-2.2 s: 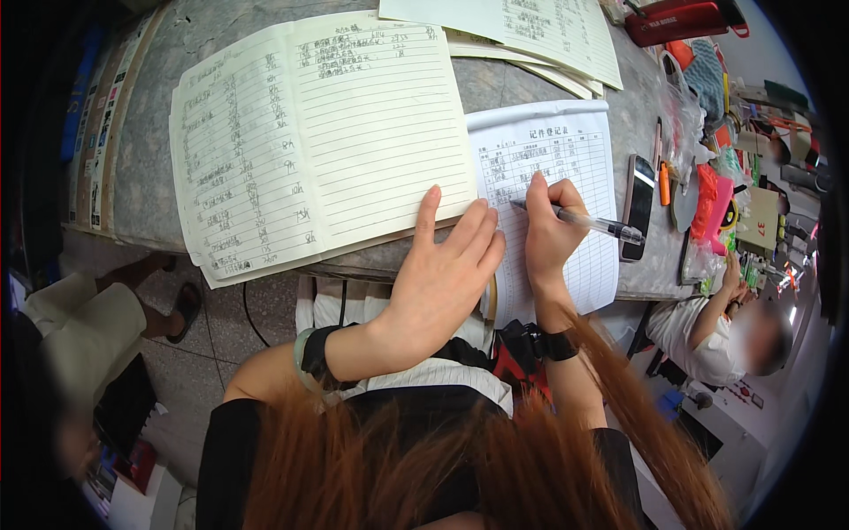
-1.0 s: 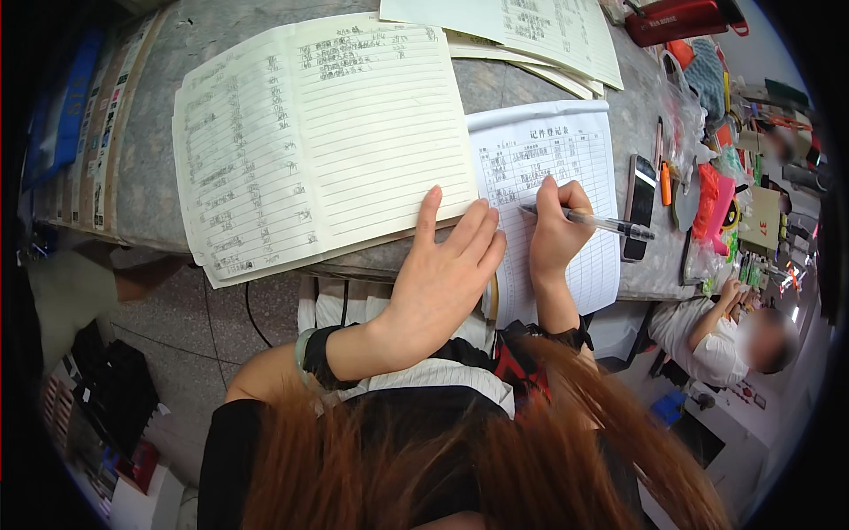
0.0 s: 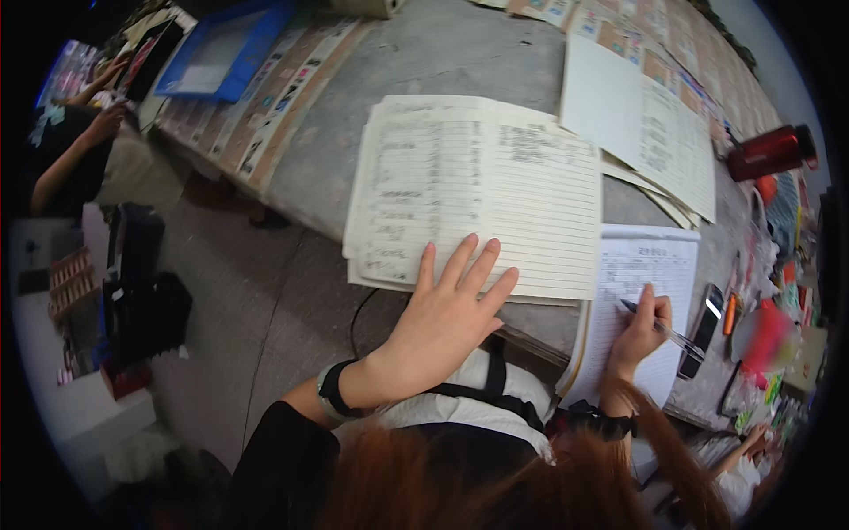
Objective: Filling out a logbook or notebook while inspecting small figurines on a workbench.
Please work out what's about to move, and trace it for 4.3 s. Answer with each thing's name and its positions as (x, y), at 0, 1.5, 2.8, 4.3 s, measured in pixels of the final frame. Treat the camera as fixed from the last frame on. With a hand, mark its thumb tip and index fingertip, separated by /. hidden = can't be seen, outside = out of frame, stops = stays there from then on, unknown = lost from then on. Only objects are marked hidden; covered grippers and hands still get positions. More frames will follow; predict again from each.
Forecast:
left hand: (499, 323)/(515, 275) (445, 305)/(433, 258) (425, 293)/(419, 255) (443, 295)/(431, 258)

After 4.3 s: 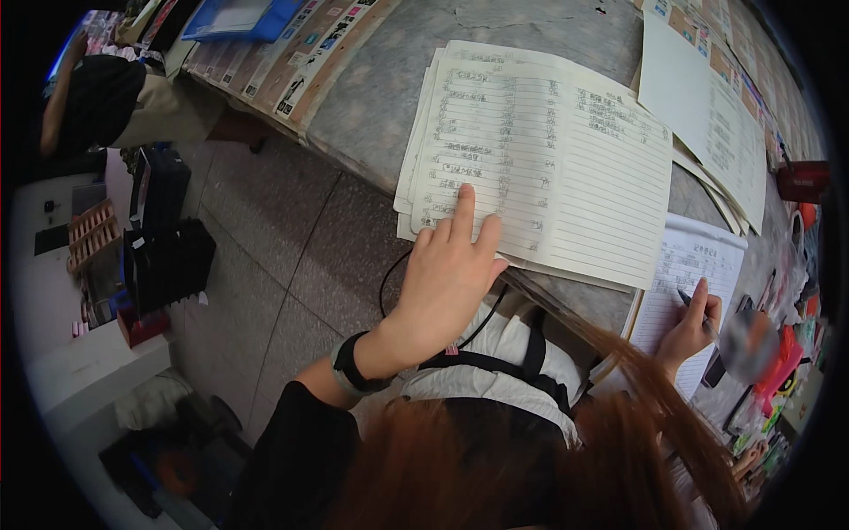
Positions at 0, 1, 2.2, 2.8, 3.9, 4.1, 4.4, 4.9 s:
right hand: (705, 283)/(692, 307) (693, 281)/(684, 307) (700, 282)/(689, 307) (698, 283)/(687, 308) (700, 283)/(691, 309) (702, 286)/(693, 310) (700, 279)/(690, 305) (713, 288)/(717, 278)

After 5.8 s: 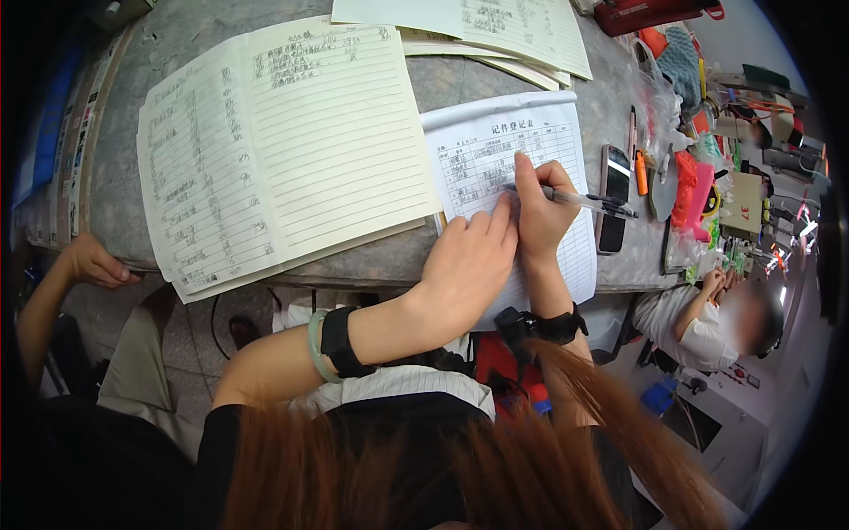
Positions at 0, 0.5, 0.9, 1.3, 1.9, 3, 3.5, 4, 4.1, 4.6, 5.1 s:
clear pen with black grip: (570, 199) (565, 196) (569, 195) (573, 196) (576, 197) (574, 198) (574, 197) (602, 205) (590, 205) (602, 193) (605, 195)
right hand: (520, 157)/(527, 188) (522, 157)/(526, 189) (525, 157)/(528, 189) (529, 157)/(531, 187) (535, 157)/(534, 186) (531, 160)/(531, 189) (531, 158)/(532, 188) (584, 165)/(575, 171) (570, 163)/(559, 166) (576, 153)/(568, 173) (588, 157)/(573, 169)

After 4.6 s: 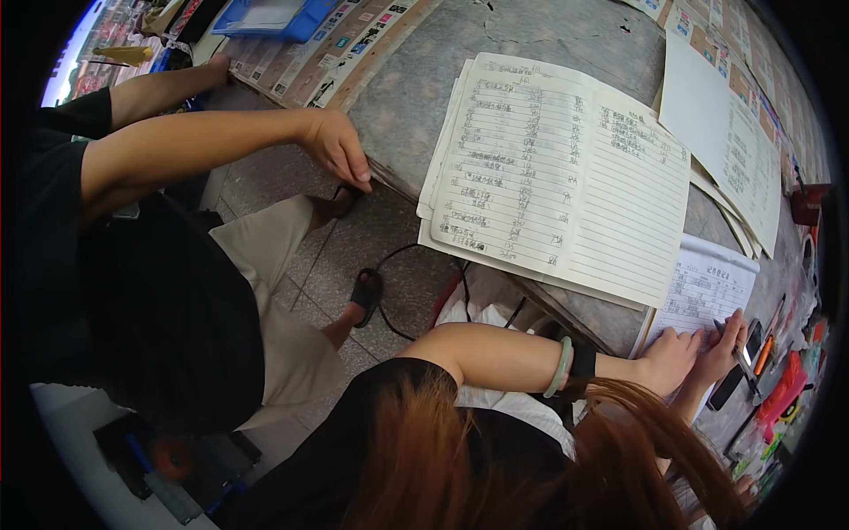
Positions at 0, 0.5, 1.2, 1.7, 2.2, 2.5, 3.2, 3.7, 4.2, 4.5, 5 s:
clear pen with black grip: (739, 356) (739, 360) (735, 356) (733, 355) (734, 353) (733, 351) (734, 358) (707, 357) (707, 373) (706, 372) (769, 355)
left hand: (674, 369)/(687, 347) (677, 370)/(687, 347) (678, 368)/(688, 355) (661, 374)/(692, 340) (661, 375)/(693, 340) (660, 374)/(691, 340) (642, 377)/(669, 347) (632, 371)/(654, 346) (650, 371)/(656, 354) (649, 373)/(655, 354) (642, 370)/(656, 350)
right hand: (740, 317)/(727, 329) (744, 323)/(730, 327) (734, 318)/(722, 342) (727, 309)/(715, 331) (727, 308)/(716, 330) (727, 307)/(716, 327) (740, 315)/(725, 329) (706, 327)/(707, 315) (715, 331)/(698, 342) (714, 331)/(700, 336) (773, 377)/(775, 293)

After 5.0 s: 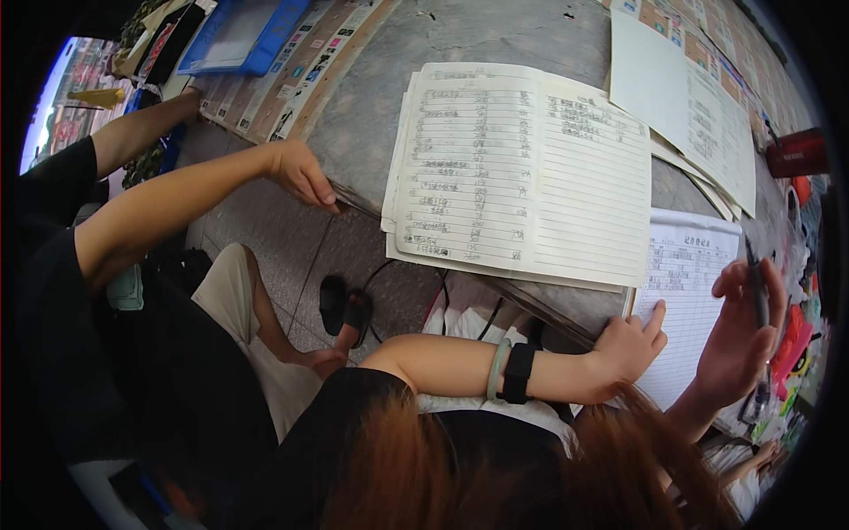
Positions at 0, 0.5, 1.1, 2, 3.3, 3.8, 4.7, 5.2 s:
clear pen with black grip: (761, 318) (721, 350) (604, 472) (704, 359) (715, 346) (713, 349) (701, 333) (703, 334)
right hand: (769, 340)/(760, 254) (722, 305)/(709, 317) (428, 457)/(404, 425) (699, 316)/(693, 319) (718, 301)/(706, 320) (711, 307)/(695, 328) (686, 283)/(681, 308) (685, 285)/(678, 310)

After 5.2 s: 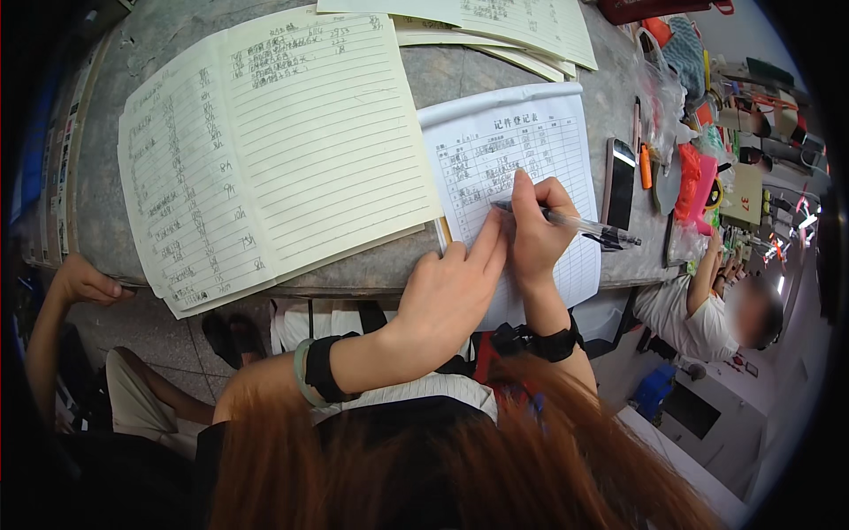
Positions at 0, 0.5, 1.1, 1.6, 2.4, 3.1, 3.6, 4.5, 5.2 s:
clear pen with black grip: (566, 221) (567, 220) (568, 218) (569, 219) (571, 218) (586, 211) (568, 209) (576, 216) (578, 214)

